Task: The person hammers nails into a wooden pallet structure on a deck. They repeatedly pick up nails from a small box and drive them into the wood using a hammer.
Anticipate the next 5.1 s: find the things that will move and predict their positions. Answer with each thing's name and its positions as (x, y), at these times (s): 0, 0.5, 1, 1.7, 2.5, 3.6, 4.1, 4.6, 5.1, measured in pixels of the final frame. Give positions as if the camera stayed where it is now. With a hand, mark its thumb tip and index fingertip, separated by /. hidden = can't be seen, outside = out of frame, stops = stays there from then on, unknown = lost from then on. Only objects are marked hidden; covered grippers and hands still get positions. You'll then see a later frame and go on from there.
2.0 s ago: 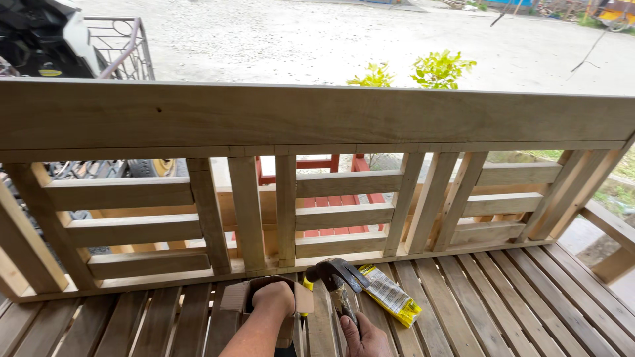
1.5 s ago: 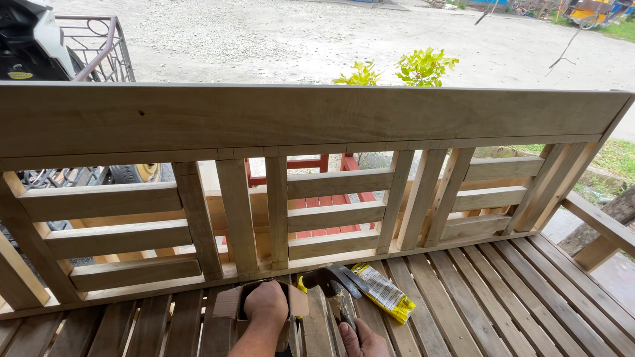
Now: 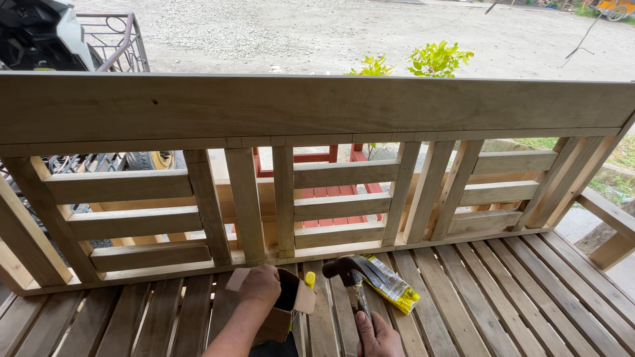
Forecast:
claw hammer: (354, 284) (347, 287) (347, 299) (358, 300) (356, 297) (362, 298) (358, 300) (377, 299) (383, 302)
small metal nail: hidden hidden hidden hidden (274, 280) (274, 282) (278, 284) (341, 321) (340, 325)
left hand: (273, 279)/(276, 280) (266, 275)/(270, 274) (278, 285)/(277, 283) (282, 291)/(281, 288) (271, 281)/(268, 281) (266, 282)/(267, 283) (271, 276)/(272, 278) (343, 315)/(344, 314) (338, 325)/(335, 318)
right hand: (359, 310)/(356, 322) (351, 314)/(348, 331) (355, 323)/(352, 339) (367, 329)/(368, 333) (364, 324)/(360, 337) (371, 324)/(365, 342) (369, 324)/(364, 343) (389, 322)/(384, 347) (394, 326)/(390, 348)

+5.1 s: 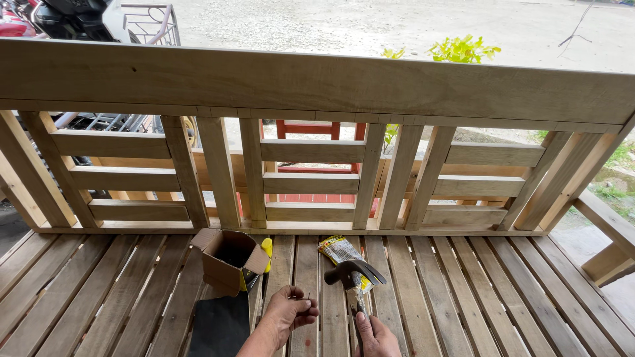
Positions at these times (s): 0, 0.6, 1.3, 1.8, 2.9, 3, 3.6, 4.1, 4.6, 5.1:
claw hammer: (355, 287) (349, 297) (354, 311) (349, 316) (334, 319) (332, 320) (331, 316) (332, 311) (326, 305) (323, 305)
small metal nail: (309, 301) (295, 316) (299, 312) (305, 316) (306, 316) (306, 316) (305, 315) (299, 316) stops
left hand: (307, 301)/(305, 295) (290, 309)/(292, 308) (302, 308)/(303, 306) (307, 313)/(307, 313) (310, 314)/(309, 317) (310, 315)/(308, 319) (308, 315)/(308, 318) (300, 329)/(293, 302) (303, 344)/(306, 343) (308, 338)/(305, 345)
right hand: (361, 311)/(356, 331) (360, 320)/(361, 344) (366, 334)/(369, 352) (358, 335)/(363, 353) (342, 342)/(349, 343) (338, 344)/(346, 341) (339, 339)/(350, 350) (340, 334)/(351, 341) (333, 328)/(349, 339) (328, 326)/(335, 330)

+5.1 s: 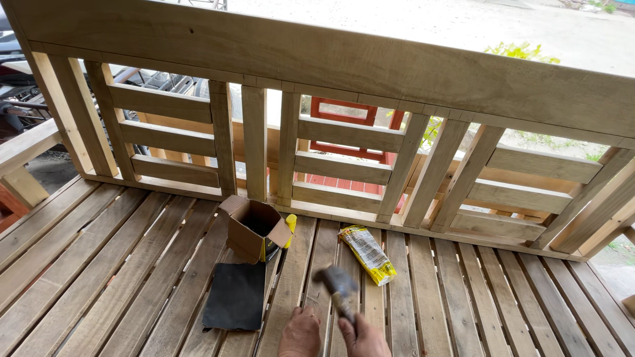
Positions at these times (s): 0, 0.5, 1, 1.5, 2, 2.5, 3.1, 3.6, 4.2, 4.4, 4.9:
claw hammer: (337, 294) (357, 281) (349, 276) (346, 273) (347, 290) (337, 305) stops
left hand: (317, 323)/(314, 329) (322, 347)/(314, 318) (317, 335)/(315, 315) (318, 333)/(315, 315) (316, 335)/(315, 317) (317, 332)/(317, 322) (312, 330)/(313, 318) (313, 326)/(310, 320) (316, 323)/(312, 322) (315, 336)/(310, 328) (312, 317)/(308, 314)
right hand: (339, 314)/(345, 320) (355, 301)/(354, 309) (352, 305)/(353, 304) (350, 300)/(354, 309) (347, 310)/(357, 313) (334, 320)/(349, 327) (343, 328)/(354, 324) (337, 327)/(352, 318) (340, 318)/(354, 311) (342, 324)/(357, 318) (336, 316)/(351, 313)

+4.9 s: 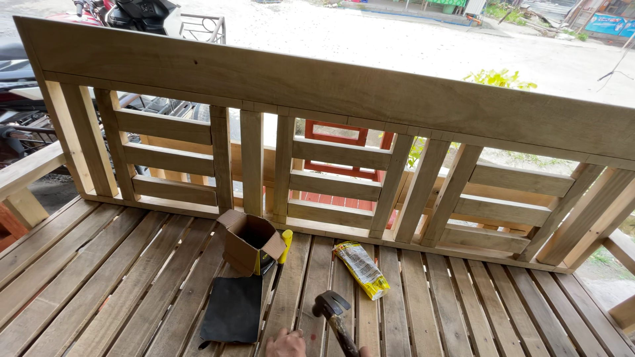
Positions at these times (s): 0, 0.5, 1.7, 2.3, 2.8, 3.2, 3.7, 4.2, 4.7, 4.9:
claw hammer: (335, 319) (311, 288) (299, 291) (301, 284) (304, 268) (316, 264) (322, 263) (333, 253) (318, 257) (316, 255)
black sandpaper sheet: (232, 309) (232, 309) (232, 309) (232, 309) (243, 300) (264, 305) (277, 316) (329, 282) stops
left hand: (308, 335)/(304, 333) (288, 328)/(284, 329) (287, 312)/(282, 306) (268, 327)/(277, 309) (271, 313)/(270, 294) (262, 307)/(265, 300) (263, 307)/(269, 304) (302, 277)/(312, 277) (268, 265)/(271, 267) (260, 259)/(264, 261)
right hand: (332, 334)/(347, 331) (313, 325)/(328, 322) (305, 329)/(321, 327) (305, 320)/(321, 323) (305, 309)/(321, 314) (309, 306)/(323, 313) (312, 301)/(326, 311) (323, 289)/(334, 298) (311, 291)/(323, 303) (309, 288)/(320, 302)

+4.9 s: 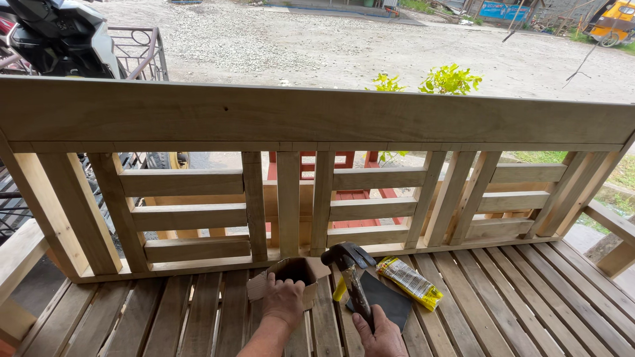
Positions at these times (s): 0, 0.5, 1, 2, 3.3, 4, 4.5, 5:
claw hammer: (351, 276) (337, 277) (337, 282) (347, 283) (283, 307) (280, 347) (296, 356) outside
small metal nail: hidden hidden hidden hidden (230, 309) (230, 352) (241, 354) (241, 348)
left hand: (295, 294)/(299, 294) (290, 283)/(289, 279) (290, 288)/(286, 284) (286, 267)/(286, 268) (232, 297)/(236, 298) (239, 341)/(242, 340) (247, 346)/(246, 339) (243, 343)/(242, 340)
right hand: (356, 311)/(367, 321) (344, 313)/(353, 316) (344, 319)/(352, 320) (353, 324)/(360, 328) (292, 354)/(305, 351) outside outside outside

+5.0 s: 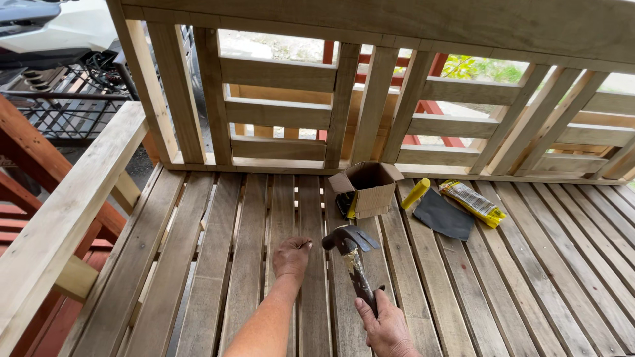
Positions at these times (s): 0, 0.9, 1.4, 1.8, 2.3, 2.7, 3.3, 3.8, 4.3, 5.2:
claw hammer: (353, 259) (352, 268) (349, 273) (345, 261) (345, 263) (349, 262) (346, 267) (339, 263) (343, 261) (347, 233)
left hand: (311, 240)/(309, 238) (310, 248)/(311, 248) (311, 249)/(312, 248) (315, 253)/(315, 253) (311, 250)/(311, 248) (309, 249)/(309, 246) (314, 254)/(316, 251) (315, 253)/(316, 252) (309, 256)/(311, 252) (303, 267)/(305, 262)
right hand: (356, 296)/(366, 310) (357, 304)/(365, 316) (353, 308)/(364, 320) (350, 298)/(361, 312) (350, 299)/(360, 312) (352, 296)/(361, 310) (350, 302)/(361, 313) (346, 300)/(358, 311) (347, 294)/(359, 304) (344, 275)/(352, 279)

